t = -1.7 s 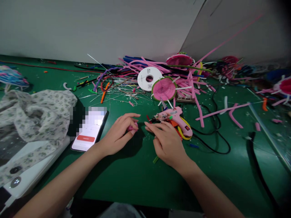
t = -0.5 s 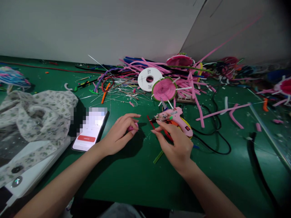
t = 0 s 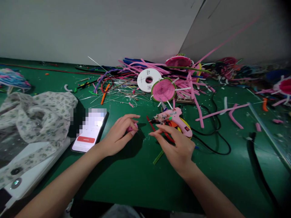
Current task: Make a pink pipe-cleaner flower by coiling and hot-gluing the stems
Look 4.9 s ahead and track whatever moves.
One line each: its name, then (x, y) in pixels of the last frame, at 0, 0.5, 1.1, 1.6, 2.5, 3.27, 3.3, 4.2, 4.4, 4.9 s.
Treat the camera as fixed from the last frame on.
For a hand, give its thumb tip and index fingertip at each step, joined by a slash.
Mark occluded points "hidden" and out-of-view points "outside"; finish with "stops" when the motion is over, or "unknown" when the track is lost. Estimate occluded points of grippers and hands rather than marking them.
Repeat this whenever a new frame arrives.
small pink pipe-cleaner coil: (133, 127) (132, 127) (132, 128) (132, 127) (133, 127) (132, 127) (132, 127) (132, 130) (132, 134) (132, 138)
left hand: (134, 130)/(135, 133) (135, 131)/(135, 133) (135, 131)/(135, 133) (135, 130)/(135, 133) (135, 130)/(136, 133) (135, 131)/(135, 133) (135, 131)/(135, 133) (132, 132)/(138, 133) (132, 137)/(141, 134) (138, 144)/(144, 136)
right hand: (154, 131)/(155, 127) (158, 130)/(154, 124) (183, 113)/(162, 113) (175, 115)/(165, 113) (157, 136)/(147, 125) (157, 141)/(146, 138) (157, 141)/(146, 140) (140, 137)/(140, 133) (138, 143)/(140, 138) (139, 142)/(139, 141)

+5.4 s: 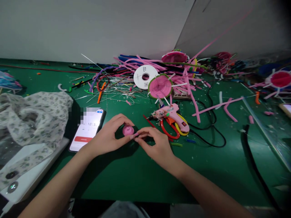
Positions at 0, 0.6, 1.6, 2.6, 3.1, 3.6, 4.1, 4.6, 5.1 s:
small pink pipe-cleaner coil: (129, 131) (129, 131) (136, 126) (135, 127) (132, 125) stops
left hand: (133, 134)/(133, 128) (134, 135)/(134, 131) (129, 130)/(139, 129) (129, 129)/(139, 123) (130, 130)/(137, 121) stops
right hand: (137, 139)/(137, 134) (141, 133)/(136, 130) (138, 138)/(137, 140) (138, 134)/(136, 135) (136, 133)/(134, 133) (144, 135)/(142, 129) (197, 128)/(190, 115) (189, 131)/(180, 117) (192, 129)/(188, 122)

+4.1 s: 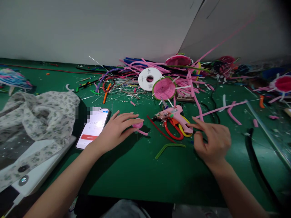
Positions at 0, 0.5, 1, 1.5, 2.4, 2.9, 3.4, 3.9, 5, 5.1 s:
left hand: (135, 129)/(142, 122) (135, 130)/(142, 122) (135, 129)/(142, 122) (136, 129)/(143, 122) (131, 125)/(140, 118) (133, 127)/(141, 122) (134, 127)/(142, 121) (134, 127)/(142, 121) (136, 128)/(141, 120) (136, 128)/(141, 120)
right hand: (201, 130)/(194, 116) (193, 132)/(184, 119) (195, 130)/(192, 124) (154, 138)/(154, 135) (137, 131)/(134, 133) (139, 132)/(137, 133) (143, 134)/(142, 134) (176, 120)/(181, 116) (174, 121)/(182, 117) (170, 123)/(178, 119)

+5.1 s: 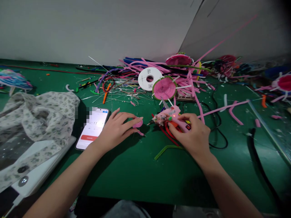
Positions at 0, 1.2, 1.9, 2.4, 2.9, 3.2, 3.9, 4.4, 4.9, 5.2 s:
pink hot glue gun: (170, 116) (162, 120) (162, 121) (162, 121) (162, 121) (162, 121) (166, 118) (175, 113) stops
right hand: (171, 123)/(179, 119) (164, 127)/(170, 124) (164, 127)/(170, 125) (164, 127)/(170, 126) (164, 127)/(171, 127) (164, 127)/(171, 127) (168, 125)/(175, 125) (175, 118)/(182, 119) (147, 133)/(144, 132) (150, 129)/(147, 129)

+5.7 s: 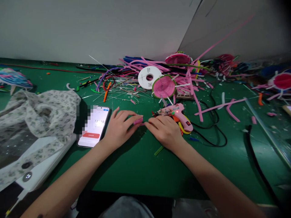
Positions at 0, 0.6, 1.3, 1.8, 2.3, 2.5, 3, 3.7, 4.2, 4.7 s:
small pink pipe-cleaner coil: (138, 121) (138, 121) (139, 121) (139, 122) (140, 122) (142, 123) (141, 124) (141, 127) (141, 124) (141, 124)
left hand: (138, 123)/(142, 117) (138, 122)/(141, 118) (138, 122)/(142, 118) (139, 123)/(141, 118) (139, 124)/(142, 120) (140, 125)/(143, 121) (142, 128)/(143, 120) (136, 130)/(146, 124) (138, 129)/(148, 121) (140, 128)/(146, 121)
right hand: (150, 124)/(147, 124) (150, 123)/(146, 118) (146, 123)/(144, 120) (145, 124)/(144, 123) (148, 124)/(144, 123) (148, 127)/(146, 122) (149, 126)/(146, 124) (143, 133)/(143, 132) (146, 129)/(143, 128) (148, 129)/(146, 128)

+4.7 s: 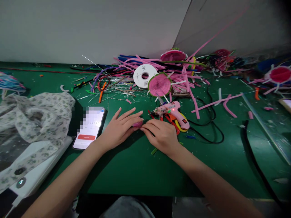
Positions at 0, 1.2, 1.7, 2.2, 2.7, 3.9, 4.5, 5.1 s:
pink hot glue gun: (171, 108) (171, 109) (165, 111) stops
right hand: (144, 128)/(142, 128) (169, 117)/(180, 117) (169, 119)/(177, 120) (168, 119)/(176, 122) (168, 119)/(177, 123) (170, 119)/(179, 125) stops

